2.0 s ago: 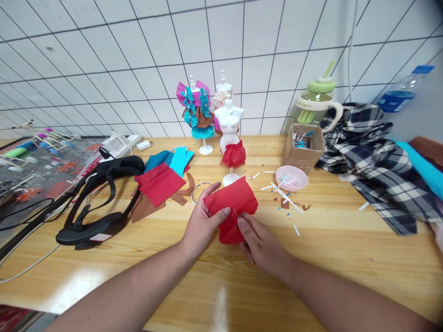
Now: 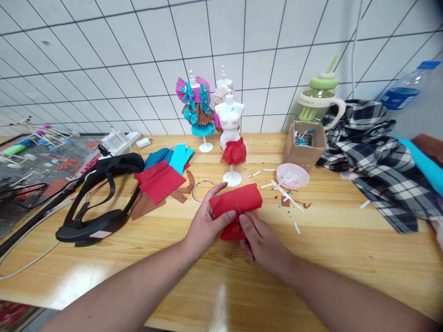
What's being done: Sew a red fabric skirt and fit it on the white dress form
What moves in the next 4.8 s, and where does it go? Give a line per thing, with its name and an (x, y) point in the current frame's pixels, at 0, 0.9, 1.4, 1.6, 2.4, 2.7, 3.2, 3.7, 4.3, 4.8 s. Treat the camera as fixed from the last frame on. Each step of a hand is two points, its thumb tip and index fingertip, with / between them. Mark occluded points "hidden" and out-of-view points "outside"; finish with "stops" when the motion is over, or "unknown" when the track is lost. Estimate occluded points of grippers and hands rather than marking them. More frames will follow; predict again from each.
red crepe paper piece: (237, 206) (236, 207) (236, 208) (236, 208) (236, 211) (235, 212) (236, 212) (235, 213) stops
right hand: (239, 215)/(236, 229) (238, 216)/(231, 228) (238, 217)/(232, 230) (238, 217)/(232, 230) (238, 217)/(229, 225) (238, 217)/(230, 228) (239, 217)/(228, 222) stops

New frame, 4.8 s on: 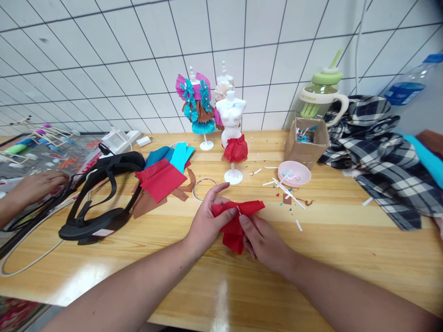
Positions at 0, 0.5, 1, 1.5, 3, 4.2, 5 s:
red crepe paper piece: (236, 214) (235, 218) (235, 220) (235, 220) (246, 210) (233, 233) (242, 218)
creased red crepe paper offcut: hidden hidden hidden hidden (225, 212) (259, 190) (259, 190)
black thread snips: (239, 212) (239, 214) (240, 212) (240, 212) (263, 206) (251, 219) (250, 226)
left hand: (238, 209)/(229, 186) (235, 204)/(230, 206) (238, 205)/(234, 208) (239, 207)/(234, 209) (223, 199)/(222, 179) (228, 222)/(225, 224) (195, 190)/(188, 183)
right hand: (240, 216)/(229, 222) (239, 217)/(234, 231) (239, 215)/(238, 231) (239, 214)/(240, 233) (251, 207)/(254, 209) (257, 218)/(246, 211) (264, 225)/(246, 218)

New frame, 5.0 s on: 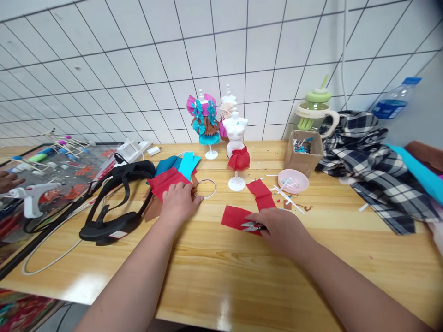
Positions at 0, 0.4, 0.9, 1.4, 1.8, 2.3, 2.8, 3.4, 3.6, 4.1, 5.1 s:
black thread snips: (254, 226) (260, 209) (268, 199) (271, 206) stops
long brown paper strip: (195, 188) (194, 183) (250, 245) (241, 218) (254, 225) (261, 223) (252, 228) (250, 225) (256, 222) (265, 212) (306, 226)
left hand: (202, 195)/(195, 189) (199, 186)/(196, 187) (234, 228)/(232, 223) (236, 232)/(237, 216) (228, 236)/(225, 234) (237, 242)/(235, 247) (238, 229)/(235, 234) (242, 231)/(239, 235) (236, 221)/(233, 226) (231, 216)/(229, 217) (240, 245)/(241, 218)
right hand: (266, 228)/(249, 222) (268, 216)/(258, 202) (273, 202)/(267, 186) (258, 225)/(249, 206) (293, 221)/(283, 217) (284, 213)/(270, 196) (256, 221)/(254, 214) (260, 225)/(246, 211) (276, 219)/(261, 204) (302, 204)/(289, 192) (256, 226)/(254, 229)

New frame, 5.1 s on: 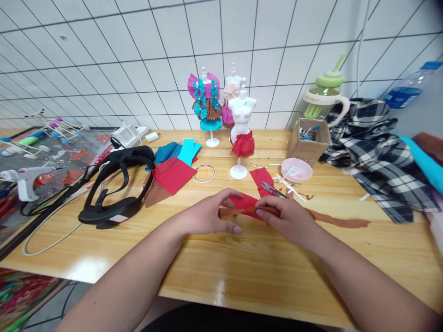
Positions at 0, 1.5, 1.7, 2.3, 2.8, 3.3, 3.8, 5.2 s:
red crepe paper piece: (248, 206) (247, 211) (247, 210) (237, 214) (237, 215) (236, 213) (239, 215) (248, 209)
long brown paper strip: (308, 213) (306, 213) (303, 213) (302, 215) (302, 215) (302, 214) (303, 214) (268, 219)
left hand: (242, 230)/(242, 205) (236, 208)/(238, 208) (236, 215)/(240, 211) (236, 220)/(242, 211) (230, 220)/(235, 216) (231, 217)/(235, 216) (233, 226)/(236, 216) (228, 222)/(232, 212)
right hand: (258, 212)/(255, 216) (247, 226)/(246, 231) (246, 227)/(242, 228) (247, 225)/(240, 220) (245, 226)/(239, 220) (246, 225)/(239, 221) (247, 225)/(243, 217) (274, 217)/(277, 215)

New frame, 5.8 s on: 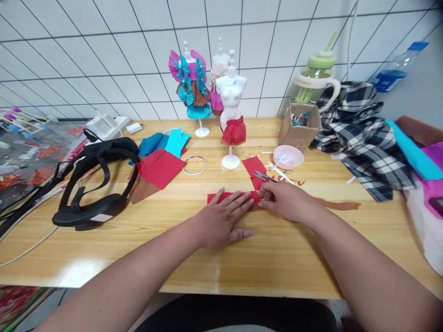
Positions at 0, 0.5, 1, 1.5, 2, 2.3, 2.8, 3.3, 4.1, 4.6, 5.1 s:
red crepe paper piece: (234, 199) (223, 195) stops
black thread snips: (265, 178) (265, 178) (265, 180) (276, 222) (263, 209) (258, 205) (253, 196) (258, 201) (255, 195) stops
long brown paper strip: (320, 202) (305, 191) stops
left hand: (252, 235)/(256, 201) (250, 237)/(256, 204) (243, 216)/(247, 203) (249, 228)/(248, 199) (248, 227)/(249, 197) unknown
right hand: (262, 203)/(263, 200) (264, 202)/(265, 199) (270, 185)/(270, 185) (270, 225)/(268, 217) (267, 213)/(264, 229) (261, 210)/(258, 221) (256, 204)/(254, 215) (260, 208)/(257, 220) (258, 203)/(256, 214) stops

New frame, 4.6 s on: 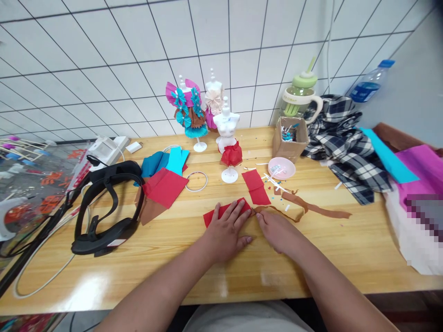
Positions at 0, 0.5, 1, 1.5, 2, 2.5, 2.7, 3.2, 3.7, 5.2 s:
black thread snips: (255, 212) (257, 213) (260, 216) (257, 215) (242, 208) (237, 210) (242, 210) (243, 212) (245, 209) (245, 209)
long brown paper strip: (300, 203) (300, 203) (300, 203) (300, 203) (289, 202) (283, 205) stops
right hand: (258, 214)/(258, 225) (259, 213)/(257, 226) (259, 215)/(258, 229) (258, 214)/(258, 229) (245, 213)/(244, 216) (240, 216)/(240, 220) (245, 212)/(243, 222) (246, 210)/(245, 226) (246, 209)/(247, 224) (246, 209)/(250, 224)

